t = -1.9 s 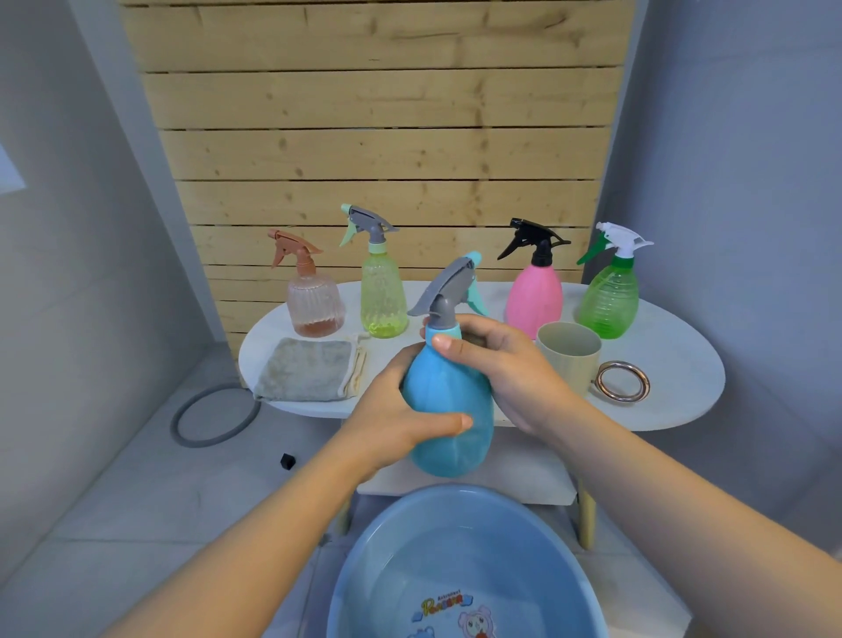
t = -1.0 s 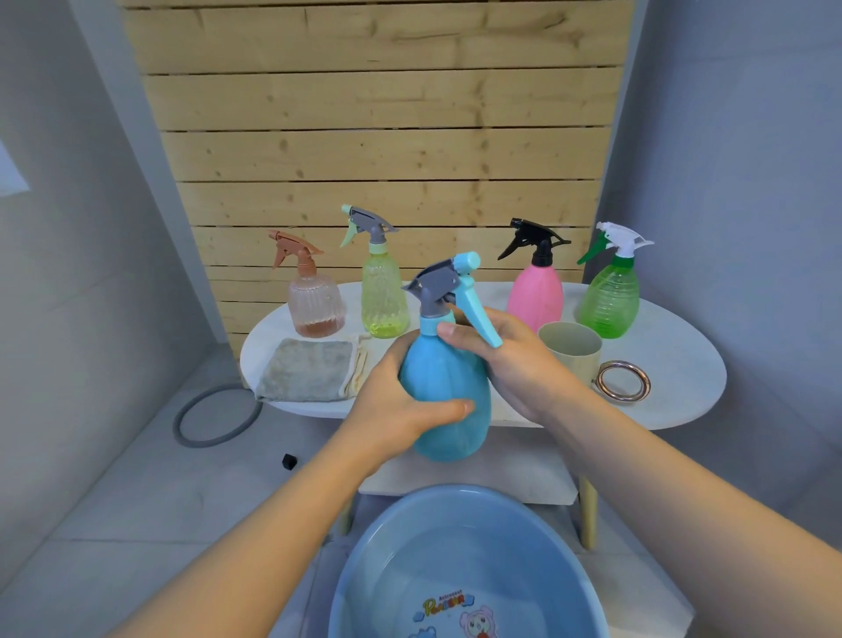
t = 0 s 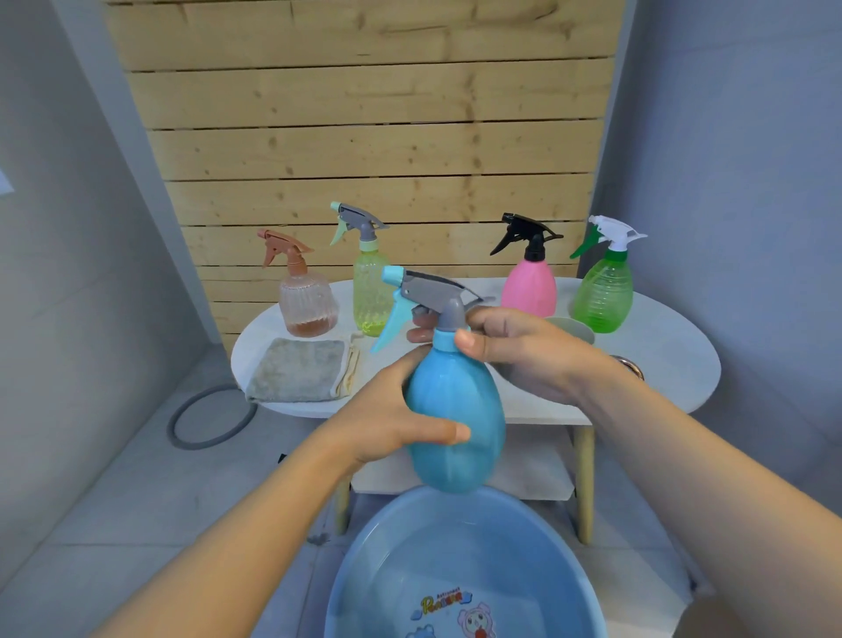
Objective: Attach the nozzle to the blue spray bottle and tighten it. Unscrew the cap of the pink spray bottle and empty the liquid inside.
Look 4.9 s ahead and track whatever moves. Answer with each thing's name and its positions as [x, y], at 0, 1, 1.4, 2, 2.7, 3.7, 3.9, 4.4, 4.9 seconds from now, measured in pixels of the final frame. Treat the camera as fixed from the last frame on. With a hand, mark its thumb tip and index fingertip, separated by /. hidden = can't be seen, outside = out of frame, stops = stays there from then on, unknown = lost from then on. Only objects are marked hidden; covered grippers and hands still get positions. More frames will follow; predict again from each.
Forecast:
blue spray bottle: [455, 414] [450, 384] [447, 379] [455, 382] [448, 383] [451, 297] stops
grey spray nozzle with blue trigger: [433, 296] [459, 279] [450, 282] [436, 287] [440, 289] [444, 238] stops
left hand: [469, 432]/[465, 361] [480, 387]/[445, 335] [482, 379]/[445, 329] [489, 388]/[456, 336] [482, 393]/[445, 330] [470, 300]/[452, 268] [472, 297]/[445, 266] [449, 303]/[445, 278] [532, 284]/[510, 258]
right hand: [441, 335]/[425, 341] [417, 322]/[424, 308] [422, 325]/[432, 303] [436, 319]/[430, 313] [430, 324]/[436, 331] [470, 304]/[476, 284] [470, 301]/[478, 283] [490, 291]/[484, 282] [553, 278]/[545, 274]

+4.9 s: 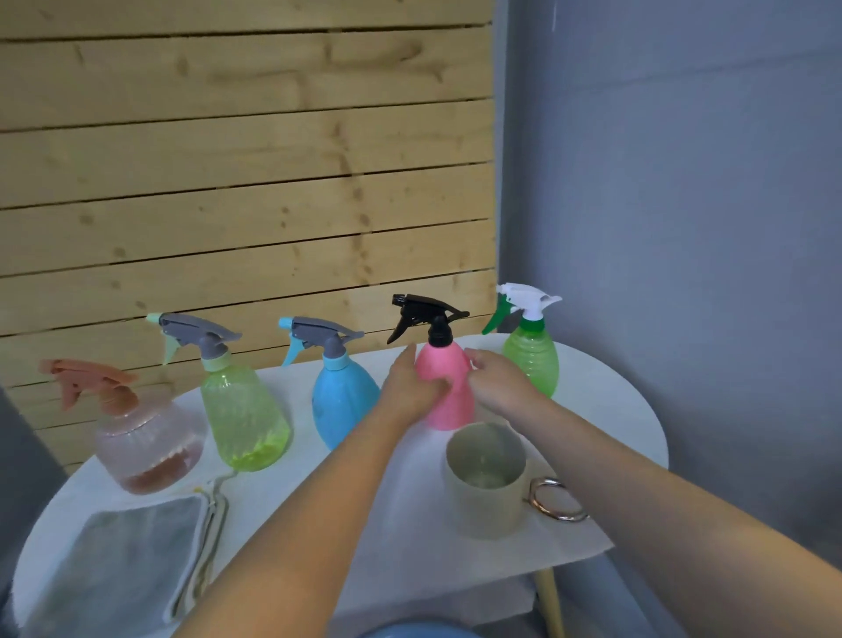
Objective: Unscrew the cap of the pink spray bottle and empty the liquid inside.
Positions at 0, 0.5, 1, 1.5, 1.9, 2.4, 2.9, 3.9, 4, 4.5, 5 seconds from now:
pink spray bottle: [445, 385] [450, 356] outside outside outside outside outside outside outside outside outside
black spray nozzle: [429, 316] [448, 261] [354, 461] [292, 589] [297, 600] [304, 601] [335, 607] outside outside [346, 618] outside
left hand: [443, 377]/[415, 342] [481, 353]/[438, 298] outside/[351, 505] outside outside outside outside outside outside outside/[319, 634] outside
right hand: [466, 372]/[458, 360] [482, 346]/[455, 334] [355, 533]/[378, 522] outside [301, 623]/[303, 637] [334, 609]/[297, 592] [371, 573]/[339, 561] [394, 610]/[345, 618] [403, 598]/[354, 608] [399, 601]/[348, 568] [363, 627]/outside

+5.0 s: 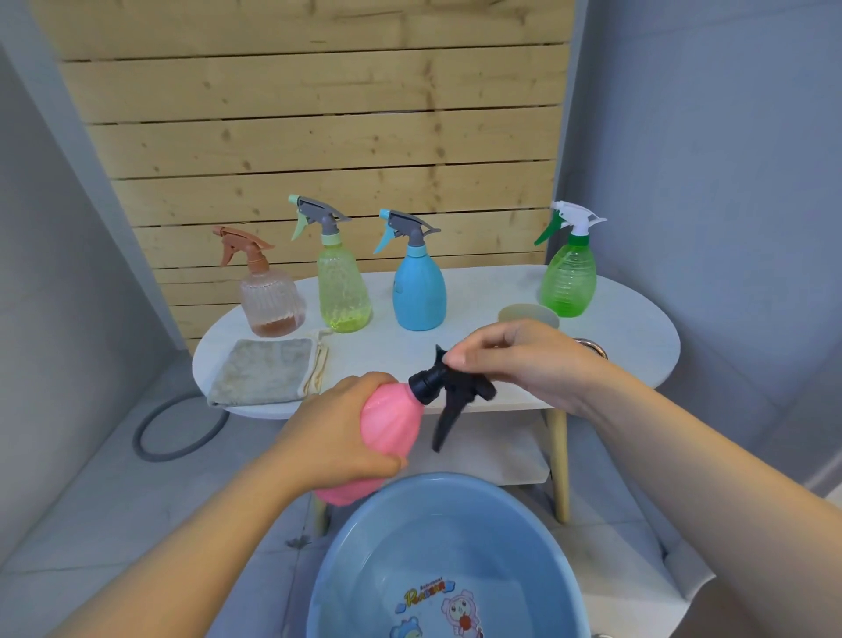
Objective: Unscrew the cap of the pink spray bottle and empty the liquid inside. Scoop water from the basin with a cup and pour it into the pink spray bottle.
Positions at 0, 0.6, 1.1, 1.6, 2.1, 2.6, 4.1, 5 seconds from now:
pink spray bottle: [374, 442] [333, 460] [321, 460] [340, 456] [414, 433] [445, 436] [388, 575] [391, 575]
black spray nozzle: [454, 387] [478, 354] [441, 372] [437, 370] [459, 388] stops
beige cup with metal ring handle: [529, 324] [529, 324] [529, 324] [529, 324] [529, 324] [531, 343] [445, 555] [443, 551]
left hand: [403, 461]/[404, 384] [373, 474]/[372, 403] [362, 461]/[348, 403] [376, 458]/[361, 402] [449, 442]/[422, 378] [486, 446]/[464, 381] [411, 593]/[389, 534] [407, 602]/[385, 542]
right hand: [448, 353]/[446, 363] [478, 345]/[461, 324] [449, 362]/[446, 348] [445, 379]/[444, 355] [562, 341]/[562, 318] [575, 349]/[577, 355] [451, 539]/[450, 534] [462, 535]/[472, 536]

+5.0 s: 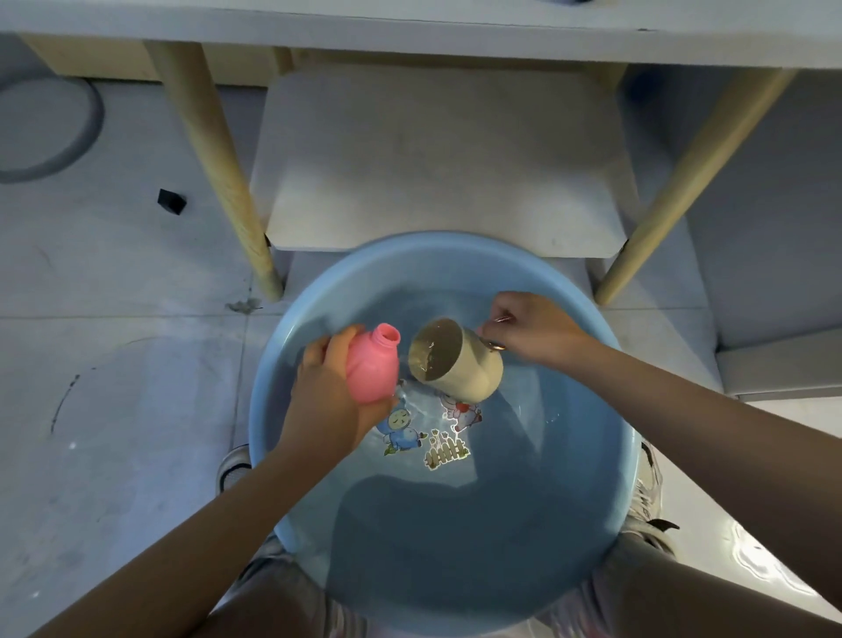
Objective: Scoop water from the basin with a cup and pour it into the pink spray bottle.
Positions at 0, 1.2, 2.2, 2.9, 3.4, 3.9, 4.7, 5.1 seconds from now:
pink spray bottle: [371, 368] [392, 370] [396, 369] stops
beige cup with metal ring handle: [455, 359] [471, 320] [474, 316] [470, 314] [463, 309] [458, 303] [444, 287] [444, 285]
left hand: [393, 401]/[361, 327] [422, 407]/[389, 328] [424, 404]/[395, 326] [423, 405]/[395, 327] [426, 407]/[399, 327] [428, 409]/[402, 329] stops
right hand: [478, 325]/[496, 330] [499, 280]/[534, 296] [501, 281]/[537, 288] [499, 279]/[526, 287] [491, 280]/[516, 286] [482, 284]/[510, 293] [474, 275]/[500, 302] [469, 275]/[498, 301]

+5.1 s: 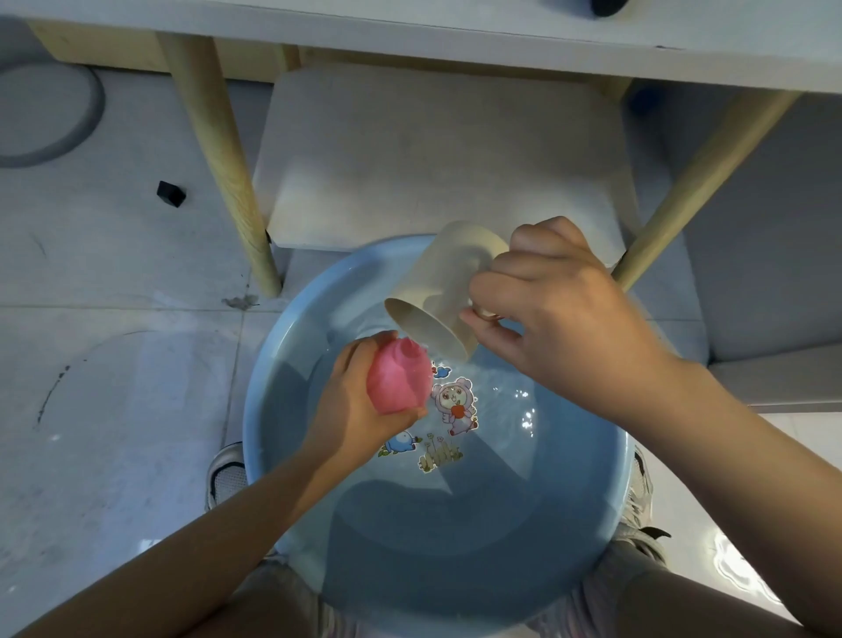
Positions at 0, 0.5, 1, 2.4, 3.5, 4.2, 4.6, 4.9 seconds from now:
pink spray bottle: [399, 376] [385, 375] [367, 363] [382, 366] [388, 367] stops
beige cup with metal ring handle: [447, 289] [482, 333] [450, 354] [444, 306] [453, 282] [447, 281] [440, 278] [436, 280]
left hand: [423, 415]/[399, 337] [416, 411]/[380, 332] [403, 396]/[361, 323] [412, 396]/[378, 322] [419, 398]/[386, 322] [421, 395]/[387, 323] stops
right hand: [473, 281]/[502, 308] [504, 335]/[518, 331] [478, 365]/[474, 359] [481, 287]/[509, 302] [493, 262]/[525, 286] [478, 268]/[510, 292] [469, 271]/[497, 297] [464, 274]/[495, 302]

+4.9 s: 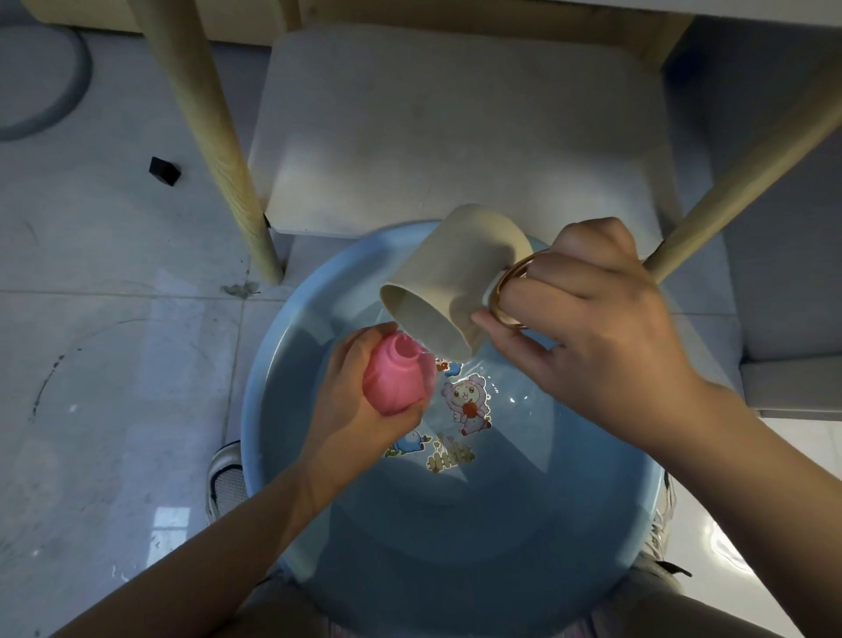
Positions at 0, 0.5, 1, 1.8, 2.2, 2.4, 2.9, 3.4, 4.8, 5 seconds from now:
pink spray bottle: [399, 374] [399, 373] [394, 372] [379, 373] [380, 372] [380, 373] [387, 374] stops
beige cup with metal ring handle: [455, 281] [448, 279] [492, 312] [453, 342] [463, 331] [459, 313] [452, 323] [455, 308] [445, 295] [442, 290]
left hand: [433, 404]/[400, 327] [436, 408]/[392, 328] [426, 410]/[382, 330] [417, 410]/[368, 330] [413, 406]/[366, 329] [416, 405]/[369, 331] [423, 400]/[379, 328] [426, 401]/[388, 333] [429, 396]/[393, 336] [429, 400]/[392, 342]
right hand: [489, 276]/[524, 308] [480, 281]/[512, 311] [514, 300]/[535, 312] [474, 326]/[498, 337] [512, 314]/[540, 335] [510, 295]/[543, 321] [494, 299]/[530, 320] [497, 289]/[535, 310] [475, 285]/[511, 317] [468, 283]/[502, 322]

